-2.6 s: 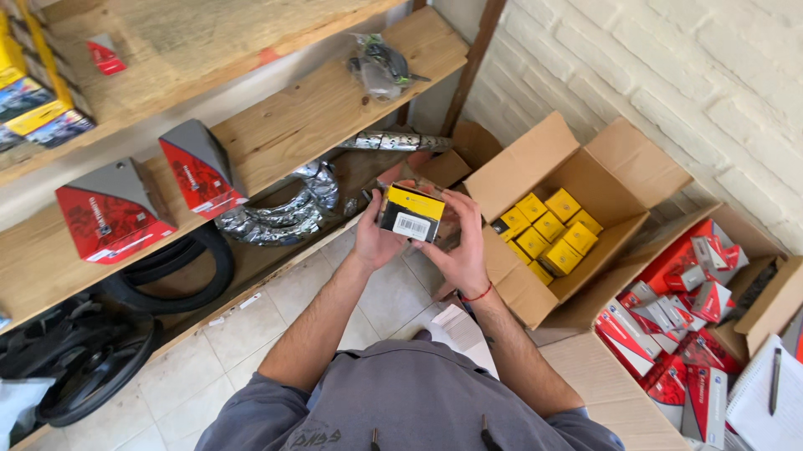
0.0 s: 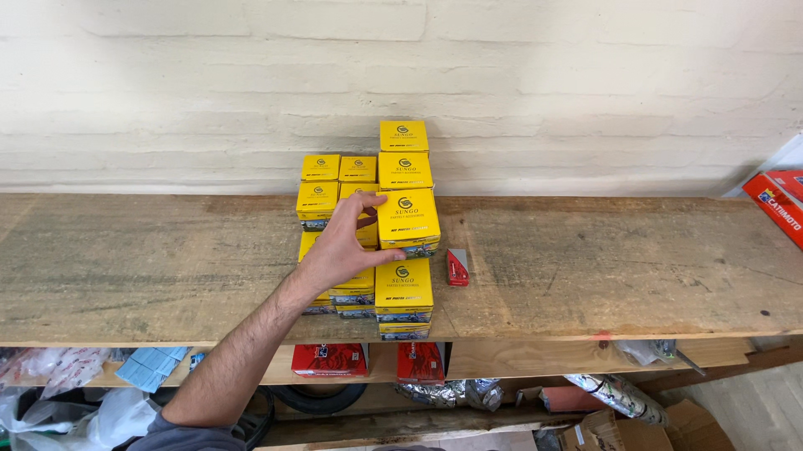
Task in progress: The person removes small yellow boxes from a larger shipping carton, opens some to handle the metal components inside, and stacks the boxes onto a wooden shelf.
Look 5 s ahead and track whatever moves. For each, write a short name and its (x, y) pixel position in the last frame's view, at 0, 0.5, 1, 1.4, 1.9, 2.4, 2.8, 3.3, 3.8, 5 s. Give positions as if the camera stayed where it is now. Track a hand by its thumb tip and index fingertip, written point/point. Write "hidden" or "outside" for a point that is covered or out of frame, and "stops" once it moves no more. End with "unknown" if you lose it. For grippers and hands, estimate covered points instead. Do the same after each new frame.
left hand: (400, 258)/(384, 200) (394, 249)/(389, 211) (387, 289)/(389, 259) (412, 423)/(417, 427) outside outside outside outside outside outside

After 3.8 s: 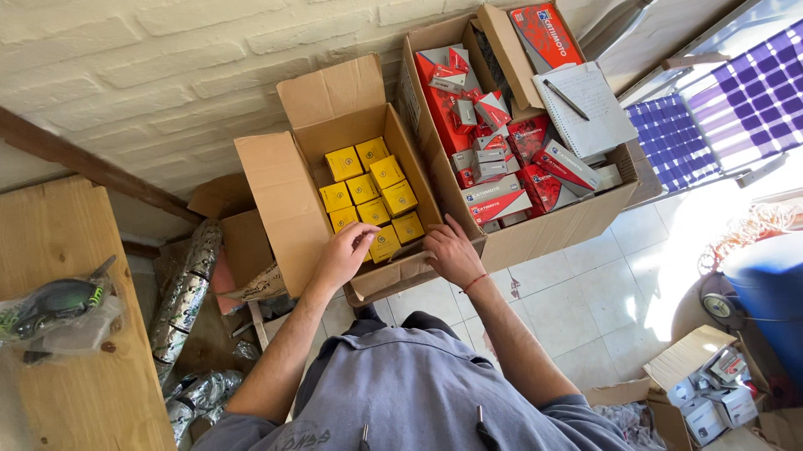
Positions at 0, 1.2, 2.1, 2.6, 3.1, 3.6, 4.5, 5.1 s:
small yellow box: (399, 198) (397, 200) (388, 182) (367, 183) (372, 202) (360, 222) (348, 350) (332, 359)
left hand: (370, 235)/(378, 229) (393, 217)/(383, 191) (362, 193)/(360, 173) (353, 188)/(359, 171) (349, 207)/(366, 172) (333, 236)/(338, 198) (364, 387)/(322, 351) (311, 422)/(287, 379)
right hand: (427, 264)/(427, 249) (414, 240)/(413, 235) (406, 190)/(400, 163) (391, 219)/(399, 169) (412, 230)/(406, 205) (411, 245)/(400, 225) (353, 367)/(361, 331) (351, 389)/(347, 339)

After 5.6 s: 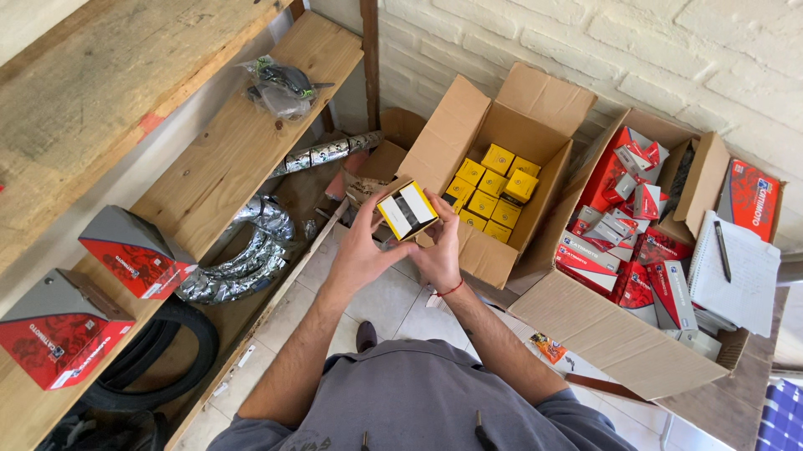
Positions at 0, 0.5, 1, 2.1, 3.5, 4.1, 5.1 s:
small yellow box: (406, 209) (396, 238) (396, 250) (324, 283) (270, 331) (266, 333) (255, 357)
metal piston in plastic wrap: hidden hidden (397, 254) (325, 293) (178, 379) (193, 361) (246, 367)
left hand: (412, 243)/(385, 190) (391, 269)/(379, 215) (407, 277)/(372, 224) (335, 304)/(318, 279) (154, 402)/(183, 346) (165, 380)/(208, 346) (264, 377)/(235, 354)
right hand: (392, 243)/(433, 201) (398, 246)/(405, 198) (406, 253)/(397, 219) (339, 294)/(331, 262) (278, 331)/(272, 307) (274, 334)/(268, 309) (261, 346)/(250, 325)

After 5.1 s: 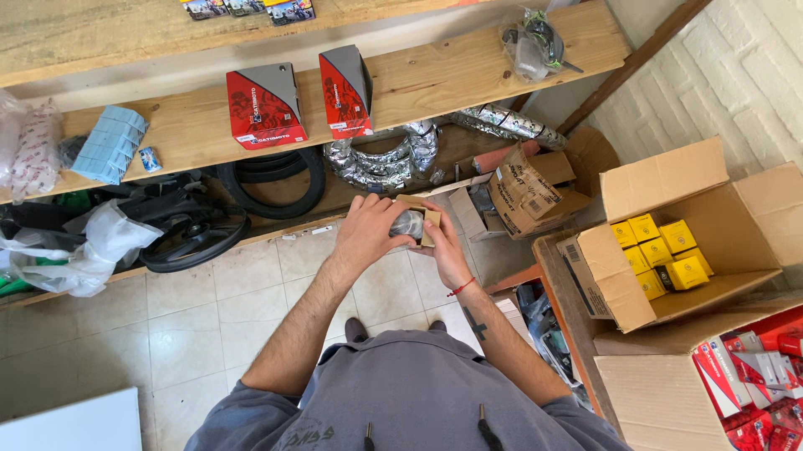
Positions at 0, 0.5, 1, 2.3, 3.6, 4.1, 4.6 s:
small yellow box: (415, 223) (402, 219) (372, 209) (286, 156) (262, 9) (271, 17) (256, 18)
left hand: (411, 242)/(408, 210) (350, 202)/(357, 197) (345, 220)/(334, 194) (224, 142)/(212, 106) outside outside outside
right hand: (427, 219)/(425, 200) (418, 214)/(414, 193) (375, 204)/(372, 175) (223, 156)/(237, 102) unknown

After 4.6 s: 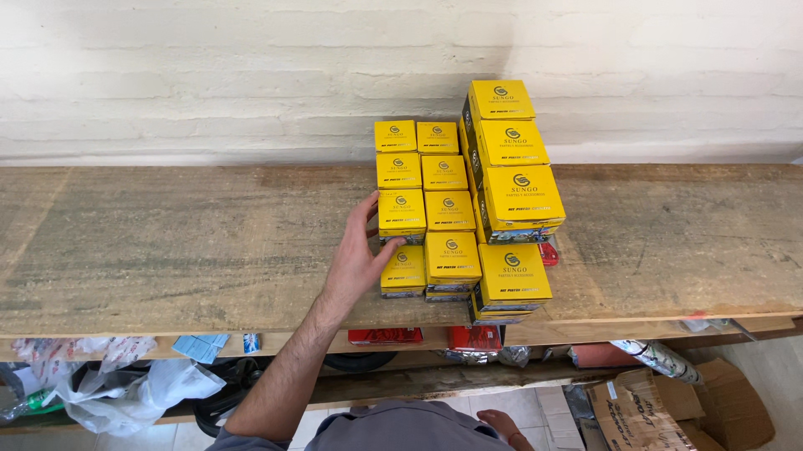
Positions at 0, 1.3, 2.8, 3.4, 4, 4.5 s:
small yellow box: (401, 214) (382, 193) hidden hidden hidden hidden
left hand: (401, 243)/(378, 196) (308, 438)/(314, 440) outside outside outside outside

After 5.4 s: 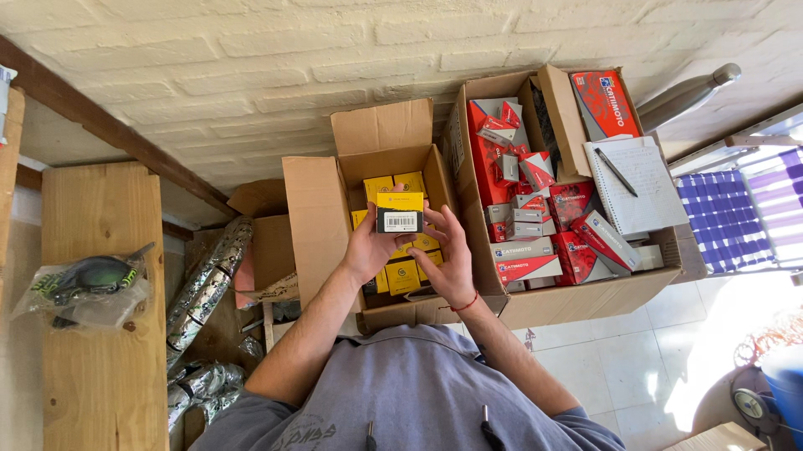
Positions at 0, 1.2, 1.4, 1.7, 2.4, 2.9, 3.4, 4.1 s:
small yellow box: (399, 213) (388, 251) (401, 248) (427, 276) (405, 331) (369, 355) (329, 401) outside
left hand: (368, 202)/(399, 186) (360, 249)/(384, 227) (408, 282)/(384, 253) (447, 316)/(412, 272) (428, 371)/(397, 325) (377, 402)/(344, 365) outside outside
right hand: (408, 252)/(450, 205) (405, 298)/(422, 255) (402, 302)/(428, 247) (417, 307)/(452, 260) (413, 355)/(417, 329) (375, 389)/(373, 356) outside/(337, 392) outside

